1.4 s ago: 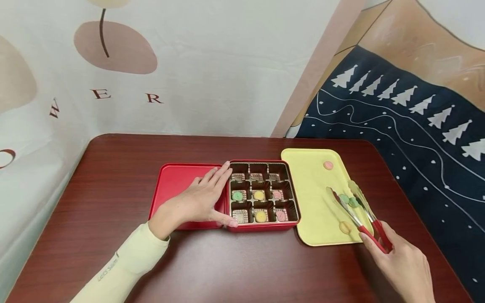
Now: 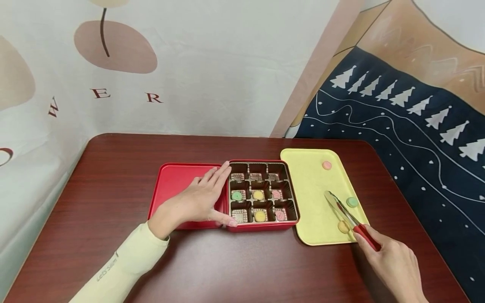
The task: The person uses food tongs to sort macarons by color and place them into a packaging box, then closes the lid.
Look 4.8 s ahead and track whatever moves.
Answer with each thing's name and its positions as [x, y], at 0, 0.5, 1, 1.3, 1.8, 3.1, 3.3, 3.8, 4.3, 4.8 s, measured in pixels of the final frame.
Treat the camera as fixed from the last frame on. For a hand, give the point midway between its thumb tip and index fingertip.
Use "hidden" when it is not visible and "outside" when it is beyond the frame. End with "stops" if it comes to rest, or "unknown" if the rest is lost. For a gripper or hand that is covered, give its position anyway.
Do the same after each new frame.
metal tongs with red handles: [355, 222] [352, 217] [339, 204] [326, 200] [298, 201] [294, 221] [325, 219] [373, 233] [378, 247] [376, 248]
green macaron: [339, 202] [336, 197] [318, 183] [303, 179] [274, 184] [242, 215] stops
right hand: [354, 234] [351, 227] [340, 215] [326, 210] [299, 211] [298, 238] [328, 238] [374, 249] [379, 266] [377, 267]

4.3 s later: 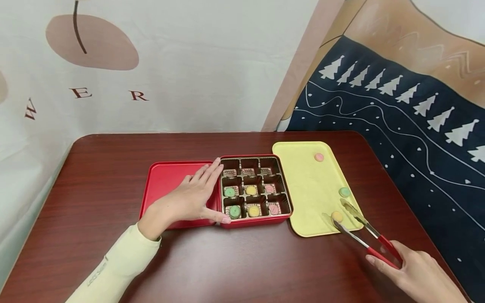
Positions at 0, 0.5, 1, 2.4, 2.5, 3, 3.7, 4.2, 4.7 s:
metal tongs with red handles: [369, 237] [367, 237] [367, 240] [348, 221] [345, 217] [327, 192] [285, 177] [274, 177] [272, 178]
yellow macaron: [337, 216] [337, 216] [337, 216] [329, 202] [325, 198] [306, 173] [263, 162] [252, 163] [248, 171]
right hand: [371, 254] [369, 256] [366, 261] [348, 243] [345, 239] [327, 212] [289, 197] [278, 197] [276, 198]

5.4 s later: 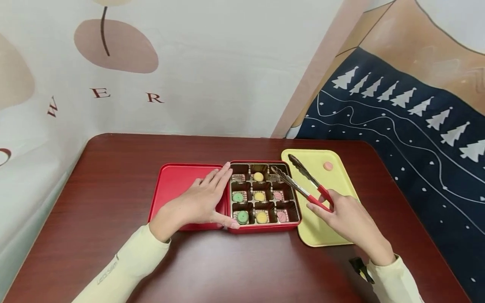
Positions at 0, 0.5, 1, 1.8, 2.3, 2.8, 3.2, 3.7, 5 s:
metal tongs with red handles: [308, 187] [355, 207] [367, 222] [366, 229] [366, 230] [368, 230] [369, 230] [371, 222] [307, 175]
green macaron: [353, 203] [353, 203] [353, 203] [353, 203] [352, 203] [353, 207] [354, 207] [357, 200] [290, 159]
right hand: [309, 206] [356, 229] [367, 246] [365, 252] [364, 252] [364, 251] [368, 252] [371, 243] [308, 196]

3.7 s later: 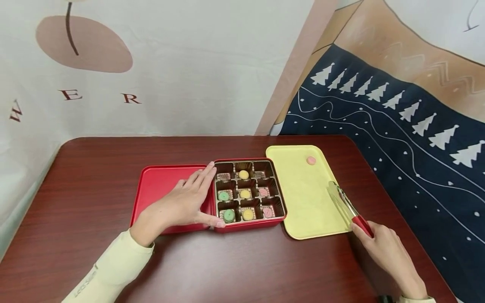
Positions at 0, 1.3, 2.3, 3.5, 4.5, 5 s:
metal tongs with red handles: [352, 212] [291, 171] [252, 175] [255, 176] [328, 171] [332, 173]
green macaron: [339, 192] [274, 155] [233, 162] [224, 178] stops
right hand: [353, 232] [292, 190] [259, 196] [260, 196] [330, 191] [332, 193]

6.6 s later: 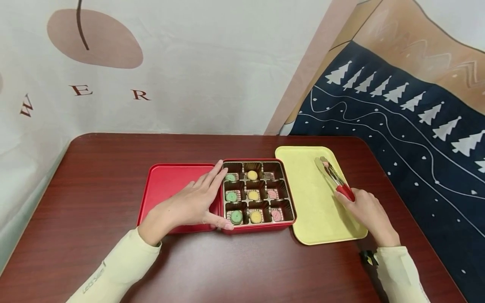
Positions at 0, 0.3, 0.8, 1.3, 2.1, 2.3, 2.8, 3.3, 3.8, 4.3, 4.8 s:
metal tongs with red handles: [338, 181] [337, 181] [338, 181] [333, 178] [313, 180] [311, 180] [317, 189] [320, 199] [317, 198] stops
pink macaron: [326, 164] [326, 164] [325, 164] [318, 159] [294, 161] [292, 162] [289, 176] [289, 176] [289, 176] [290, 175] [298, 177]
right hand: [336, 200] [336, 201] [336, 202] [333, 199] [313, 201] [313, 202] [320, 209] [321, 219] [314, 209] [309, 207] [310, 207]

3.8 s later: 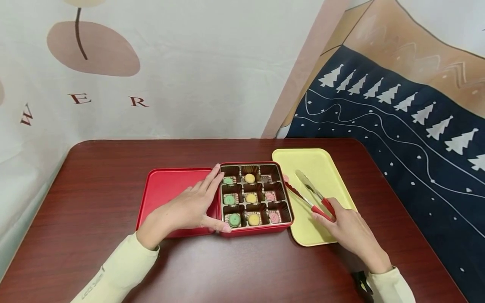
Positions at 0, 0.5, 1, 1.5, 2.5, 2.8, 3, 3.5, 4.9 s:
metal tongs with red handles: [314, 199] [311, 196] [311, 197] [316, 195] [301, 184] [296, 186] [295, 185] [291, 186] [360, 185]
pink macaron: [286, 178] [287, 177] [295, 179] [299, 177] [281, 166] [276, 168] [275, 168] hidden [266, 177]
right hand: [311, 210] [306, 208] [308, 208] [313, 205] [299, 196] [295, 198] [293, 199] [292, 198] [356, 204]

